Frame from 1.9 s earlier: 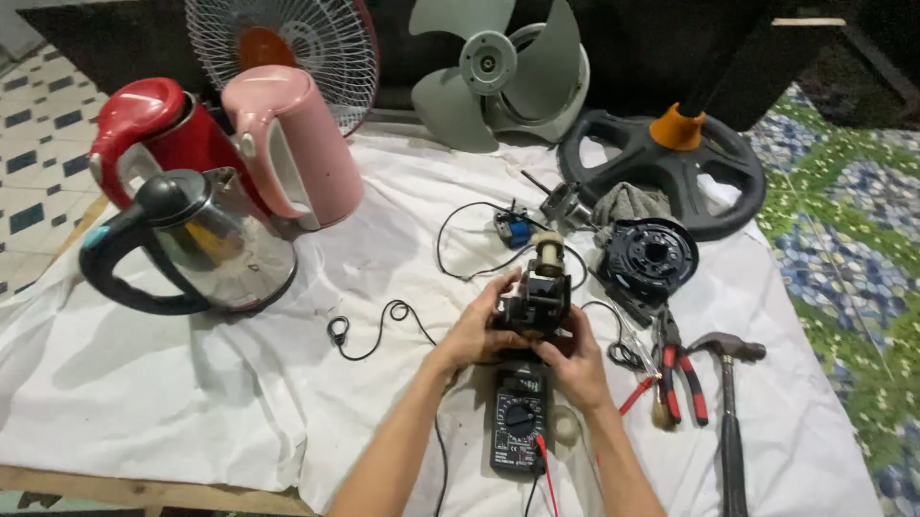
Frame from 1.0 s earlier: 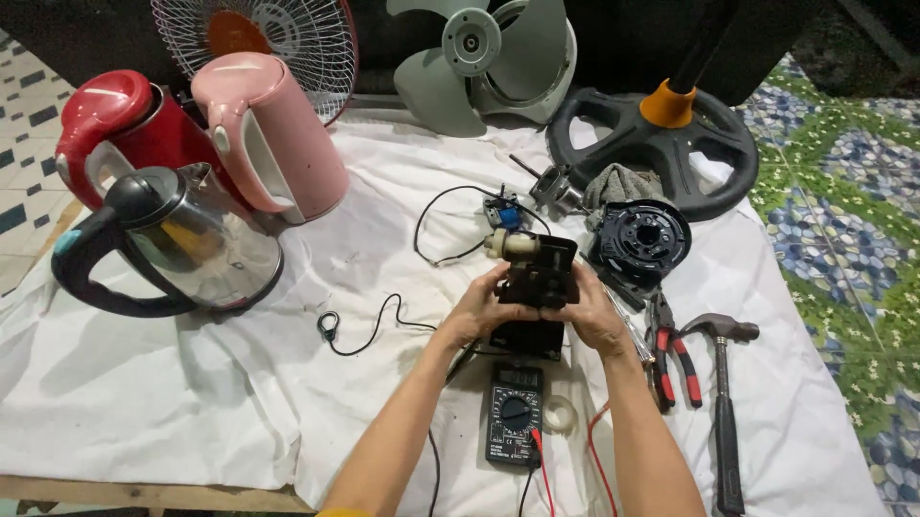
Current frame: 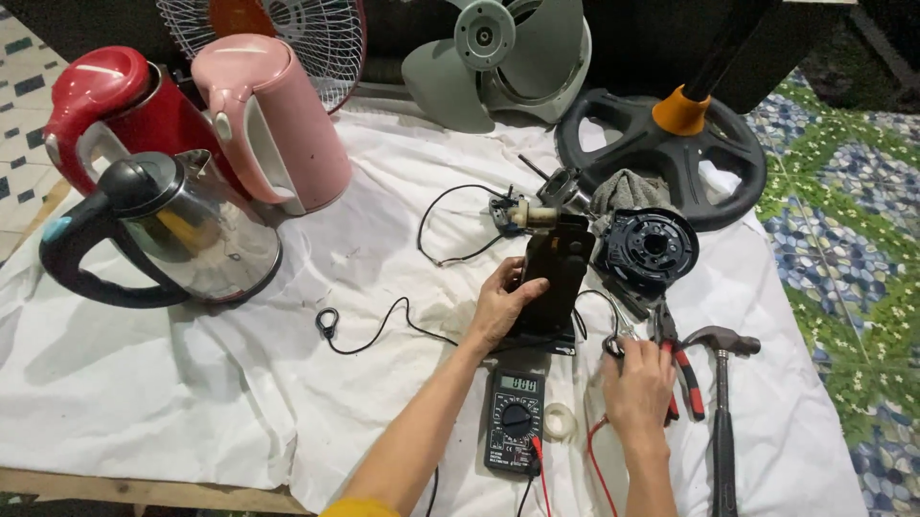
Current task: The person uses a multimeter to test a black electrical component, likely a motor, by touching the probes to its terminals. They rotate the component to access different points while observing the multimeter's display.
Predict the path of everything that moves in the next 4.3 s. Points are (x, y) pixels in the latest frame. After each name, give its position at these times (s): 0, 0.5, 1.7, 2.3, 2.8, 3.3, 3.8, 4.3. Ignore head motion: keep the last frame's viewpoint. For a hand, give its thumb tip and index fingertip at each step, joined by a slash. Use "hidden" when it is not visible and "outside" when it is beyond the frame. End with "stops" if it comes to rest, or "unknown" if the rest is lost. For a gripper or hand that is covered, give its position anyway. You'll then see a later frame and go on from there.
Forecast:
metal screwdriver: (627, 322) (627, 322) (642, 352) (593, 359) (596, 359) (594, 358) (589, 358) (583, 353)
right hand: (610, 357)/(621, 340) (555, 364)/(534, 338) (634, 364)/(649, 353) (613, 388)/(614, 364) (616, 386)/(615, 364) (613, 385)/(613, 362) (602, 382)/(602, 359) (593, 370)/(590, 353)

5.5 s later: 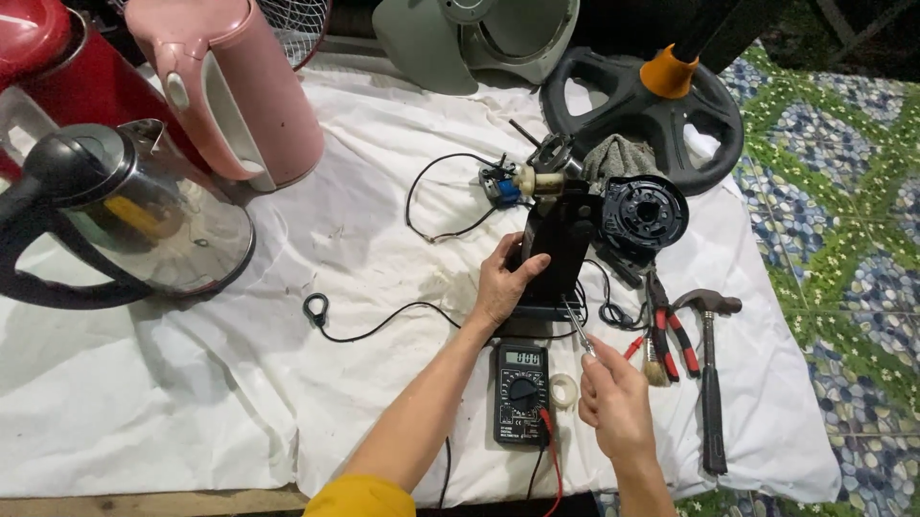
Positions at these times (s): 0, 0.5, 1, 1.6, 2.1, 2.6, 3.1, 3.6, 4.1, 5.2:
left hand: (545, 257)/(536, 247) (546, 258)/(537, 244) (555, 273)/(541, 245) (554, 271)/(542, 241) (560, 274)/(543, 244) (560, 273)/(543, 245) (559, 271)/(543, 243) (555, 271)/(545, 247) (562, 273)/(545, 244) (563, 281)/(546, 249)
right hand: (589, 359)/(592, 334) (582, 353)/(591, 337) (586, 350)/(591, 345) (582, 348)/(561, 342) (571, 350)/(554, 349) (573, 355)/(576, 350) (590, 363)/(593, 343) (585, 354)/(561, 351) (579, 352)/(554, 348) (571, 350)/(550, 347)

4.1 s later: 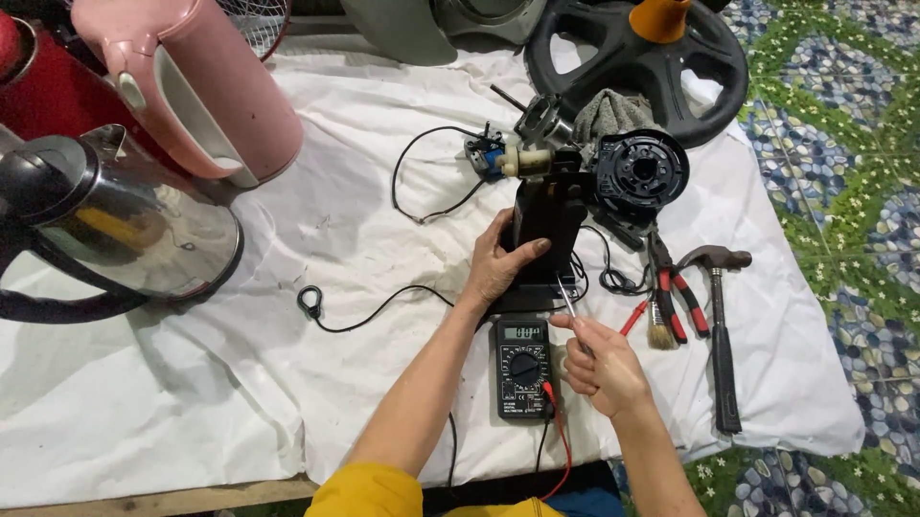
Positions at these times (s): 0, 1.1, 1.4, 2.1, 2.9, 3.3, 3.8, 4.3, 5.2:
metal screwdriver: (578, 325) (573, 318) (578, 317) (568, 327) (545, 314) (545, 313) (545, 314) (538, 317) (550, 315)
left hand: (553, 241)/(534, 211) (555, 249)/(536, 217) (555, 245)/(534, 215) (534, 240)/(530, 211) (525, 226)/(526, 205) (523, 224)/(527, 205) (521, 225)/(526, 205) (526, 228)/(526, 208) (521, 221)/(526, 213)
right hand: (578, 320)/(554, 318) (569, 318)/(549, 317) (569, 316)/(559, 316) (564, 333)/(559, 337) (547, 317)/(528, 318) (548, 316)/(531, 317) (545, 315)/(528, 315) (533, 317)/(516, 314) (546, 322)/(540, 329)

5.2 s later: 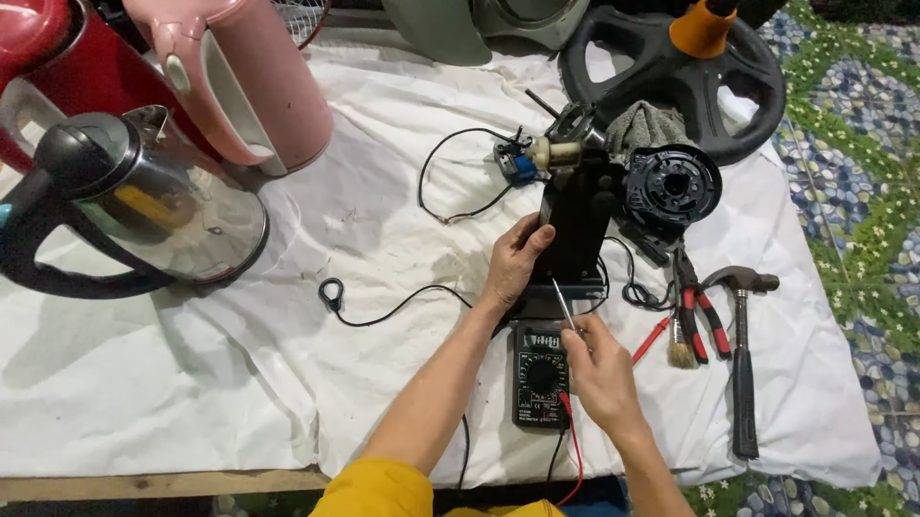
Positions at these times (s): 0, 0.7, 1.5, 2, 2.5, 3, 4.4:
right hand: (569, 331)/(561, 337) (573, 323)/(549, 324) (571, 323)/(550, 320) (565, 324)/(543, 320) (564, 323)/(546, 330) (566, 322)/(557, 329) (576, 326)/(582, 308)

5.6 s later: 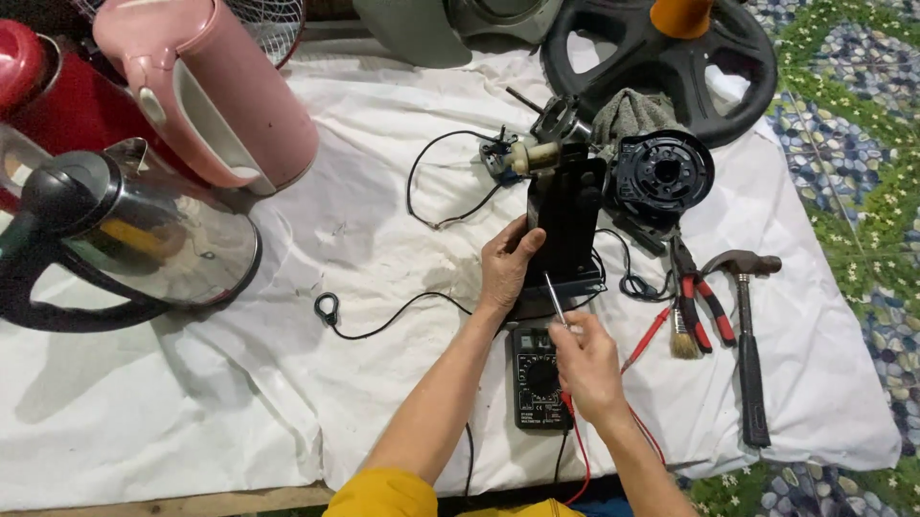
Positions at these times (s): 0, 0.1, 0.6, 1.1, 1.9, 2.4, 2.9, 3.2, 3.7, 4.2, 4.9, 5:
metal screwdriver: (563, 319) (567, 320) (579, 310) (578, 310) (571, 316) (566, 320) (582, 327) (615, 320) (611, 314) stops
left hand: (543, 227)/(533, 212) (542, 229)/(533, 213) (546, 227)/(535, 210) (543, 226)/(536, 211) (542, 232)/(536, 217) (543, 232)/(539, 217) (546, 236)/(537, 220) (541, 230)/(536, 214) (543, 226)/(537, 213) (543, 225)/(538, 212) (553, 235)/(542, 219) (559, 237)/(548, 222)
right hand: (555, 324)/(556, 319) (567, 336)/(571, 321) (582, 317)/(583, 299) (576, 315)/(590, 322) (570, 318)/(575, 319) (568, 318)/(551, 328) (577, 331)/(575, 330) (609, 329)/(612, 319) (599, 320)/(607, 311) stops

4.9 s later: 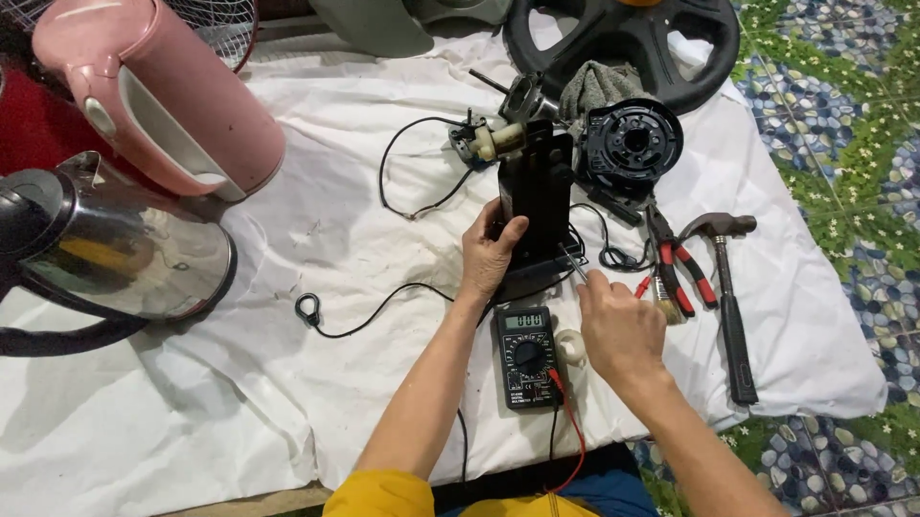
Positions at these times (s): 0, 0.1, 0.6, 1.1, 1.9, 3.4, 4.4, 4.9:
right hand: (578, 290)/(587, 283) (581, 293)/(591, 287) (587, 289)/(572, 295) (596, 298)/(591, 287) (583, 294)/(586, 278) (593, 297)/(589, 285) (580, 293)/(580, 284) (577, 291)/(568, 289)

